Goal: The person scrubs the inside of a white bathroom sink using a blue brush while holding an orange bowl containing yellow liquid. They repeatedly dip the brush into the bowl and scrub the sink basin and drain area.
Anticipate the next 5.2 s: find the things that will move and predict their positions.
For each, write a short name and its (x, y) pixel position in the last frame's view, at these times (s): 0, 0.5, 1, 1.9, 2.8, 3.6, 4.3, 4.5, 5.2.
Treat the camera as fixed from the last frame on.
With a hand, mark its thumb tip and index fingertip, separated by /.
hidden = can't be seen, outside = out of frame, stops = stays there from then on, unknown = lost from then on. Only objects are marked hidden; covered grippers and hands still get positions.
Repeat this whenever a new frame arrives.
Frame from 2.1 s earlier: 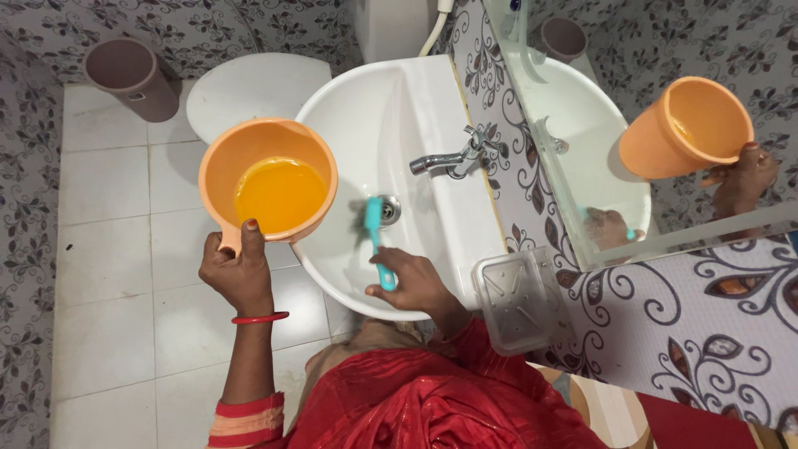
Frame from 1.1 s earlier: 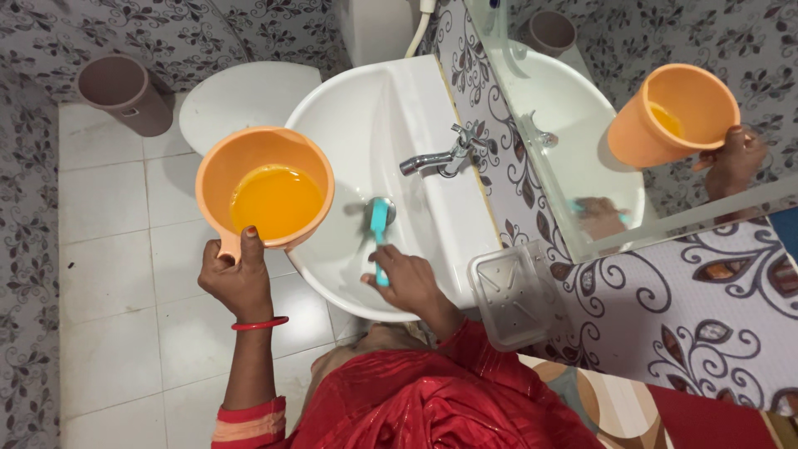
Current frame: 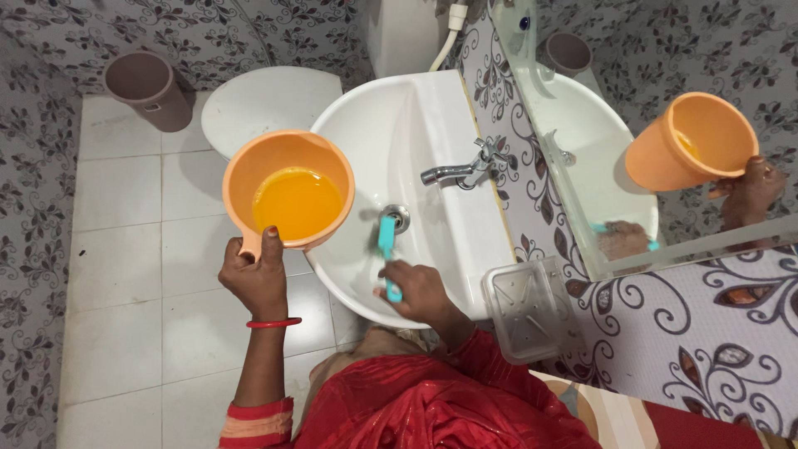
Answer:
orange plastic mug: (288, 190) (283, 189) (284, 188) (307, 193) (314, 199) (317, 198) (304, 196) (303, 192) (313, 192)
turquoise scrub brush: (388, 256) (392, 243) (392, 251) (396, 268) (409, 250) (396, 252) (421, 263) (335, 245) (337, 221)
left hand: (273, 226)/(259, 255) (267, 226)/(258, 258) (270, 226)/(258, 262) (293, 229)/(282, 255) (297, 233)/(289, 263) (294, 230)/(282, 254) (254, 210)/(238, 235) (254, 200)/(235, 223) (262, 205)/(252, 228)
right hand: (377, 289)/(383, 273) (378, 289)/(387, 266) (379, 294)/(388, 274) (384, 299)/(391, 283) (395, 298)/(401, 273) (390, 290)/(393, 268) (431, 323)/(436, 312) (352, 282)/(358, 270) (358, 239)/(353, 236)

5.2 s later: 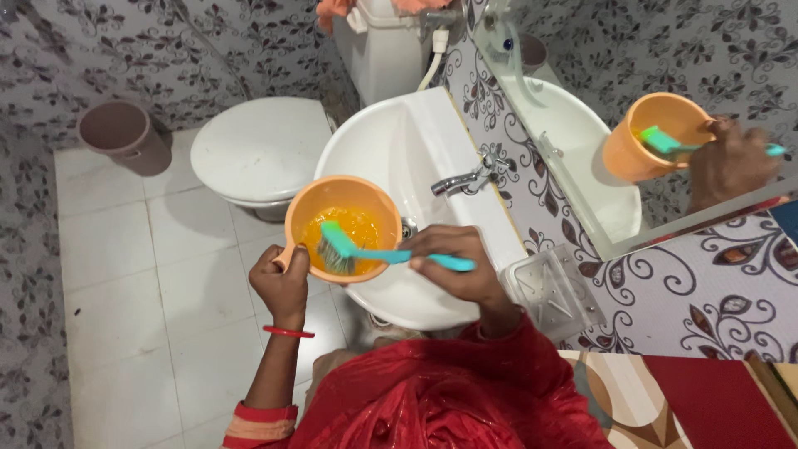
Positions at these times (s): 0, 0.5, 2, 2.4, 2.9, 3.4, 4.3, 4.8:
orange plastic mug: (343, 229) (314, 208) (316, 264) (313, 263) (303, 256) (302, 254) (307, 250) (310, 241)
turquoise scrub brush: (391, 256) (461, 211) (398, 240) (398, 205) (386, 213) (403, 239) (420, 262) (416, 248)
left hand: (298, 249)/(292, 273) (280, 226)/(280, 252) (271, 292)/(272, 314) (268, 292)/(266, 312) (264, 290)/(266, 301) (262, 285)/(259, 311) (270, 280)/(266, 306) (280, 273)/(270, 300)
right hand: (415, 269)/(408, 267) (460, 237)/(457, 233) (413, 278)/(403, 254) (410, 257)/(400, 226) (409, 263)/(387, 233) (421, 279)/(401, 256) (437, 287)/(419, 271) (433, 283)/(423, 272)

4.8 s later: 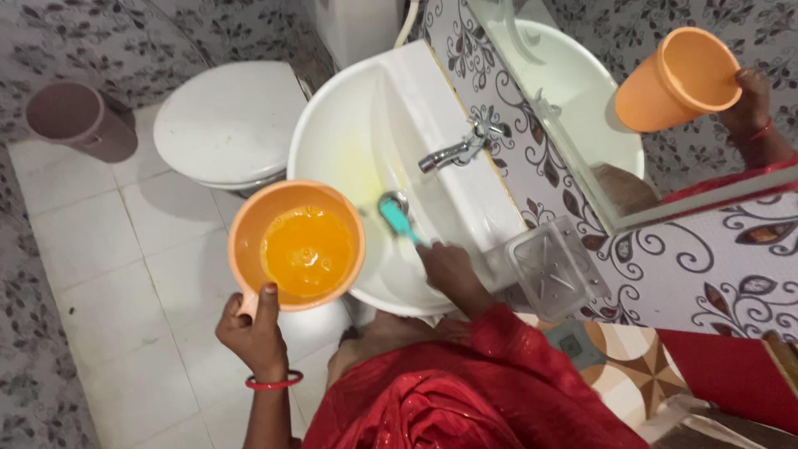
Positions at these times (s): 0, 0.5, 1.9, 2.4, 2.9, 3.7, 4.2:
turquoise scrub brush: (414, 238) (411, 227) (418, 252) (418, 252) (418, 252) (423, 255) (411, 224)
left hand: (268, 284)/(262, 314) (272, 287)/(268, 312) (266, 282)/(266, 299) (274, 288)/(272, 311) (277, 284)/(271, 315) (269, 286)/(264, 312) (268, 278)/(255, 316)
right hand: (435, 264)/(423, 253) (432, 254)/(424, 247) (445, 159)/(465, 142) (489, 134)/(473, 118) (461, 144)/(516, 99) (432, 287)/(427, 254) (432, 263)/(423, 242)

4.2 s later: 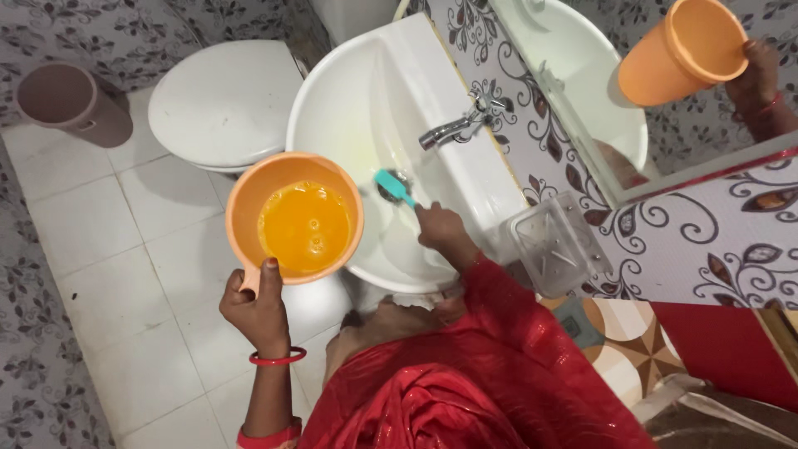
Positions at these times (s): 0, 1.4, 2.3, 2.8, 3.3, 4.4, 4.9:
orange plastic mug: (294, 218) (303, 220) (300, 221) (303, 225) (298, 221) (306, 226) (314, 228)
turquoise scrub brush: (410, 202) (398, 236) (399, 224) (393, 254) (403, 226) (441, 267) (462, 248)
left hand: (269, 258)/(257, 295) (281, 260)/(277, 282) (279, 263)/(275, 290) (280, 266)/(279, 283) (279, 264)/(276, 291) (292, 266)/(294, 297) (305, 267)/(306, 297)
right hand: (430, 244)/(422, 224) (401, 267)/(394, 250) (408, 263)/(393, 254) (415, 273)/(397, 266) (412, 267)/(396, 261) (440, 279)/(423, 279) (447, 275)/(431, 277)

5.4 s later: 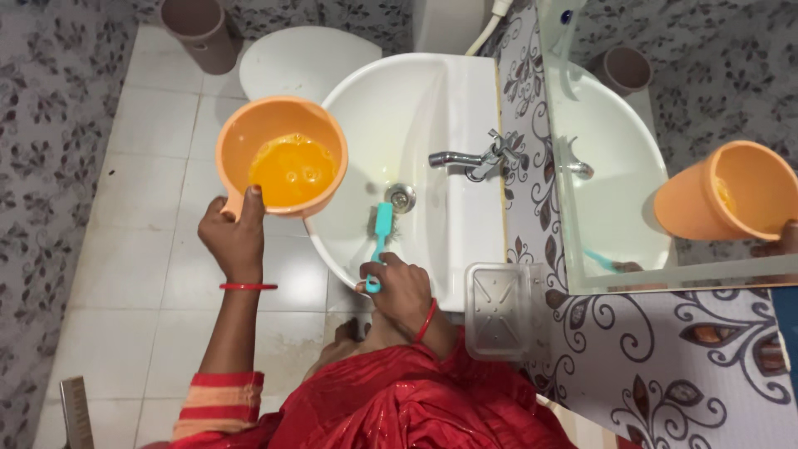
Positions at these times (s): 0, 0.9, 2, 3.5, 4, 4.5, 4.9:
turquoise scrub brush: (378, 247) (374, 215) (371, 204) (370, 213) (368, 230) (377, 206) (371, 209)
left hand: (254, 185)/(249, 209) (244, 184)/(232, 212) (245, 183)/(227, 215) (243, 184)/(226, 214) (243, 188)/(231, 208) (246, 185)/(230, 218) (245, 182)/(236, 207)
right hand: (364, 275)/(368, 263) (345, 250)/(353, 237) (353, 244)/(354, 237) (357, 245)/(353, 241) (355, 257)/(346, 249) (354, 252)/(346, 242) (354, 251)/(345, 242)

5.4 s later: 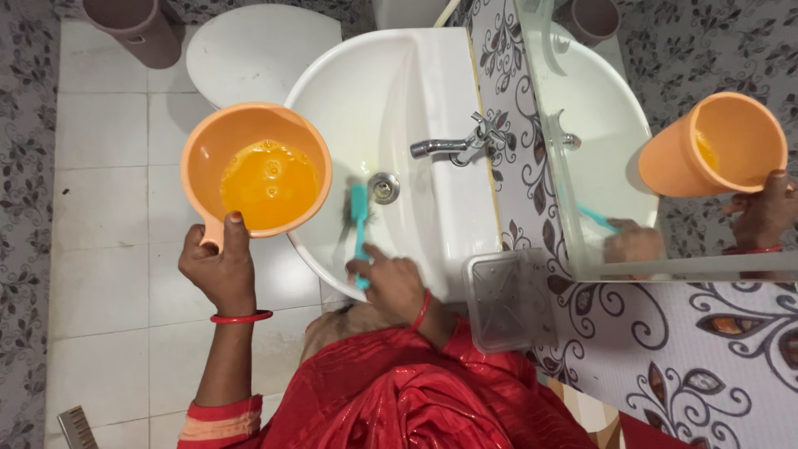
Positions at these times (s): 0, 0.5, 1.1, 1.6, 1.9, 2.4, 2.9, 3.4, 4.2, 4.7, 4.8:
turquoise scrub brush: (360, 236) (370, 234) (386, 222) (392, 214) (386, 213) (381, 217) (374, 224) (376, 262) (373, 244) (375, 242) (363, 258)
right hand: (371, 269)/(357, 261) (355, 273)/(356, 267) (384, 260)/(380, 250) (394, 260)/(391, 247) (402, 251)/(388, 244) (409, 259)/(393, 243) (396, 259)/(381, 245) (384, 316)/(380, 292) (370, 290)/(370, 271) (372, 288)/(365, 272) (362, 285)/(364, 270)

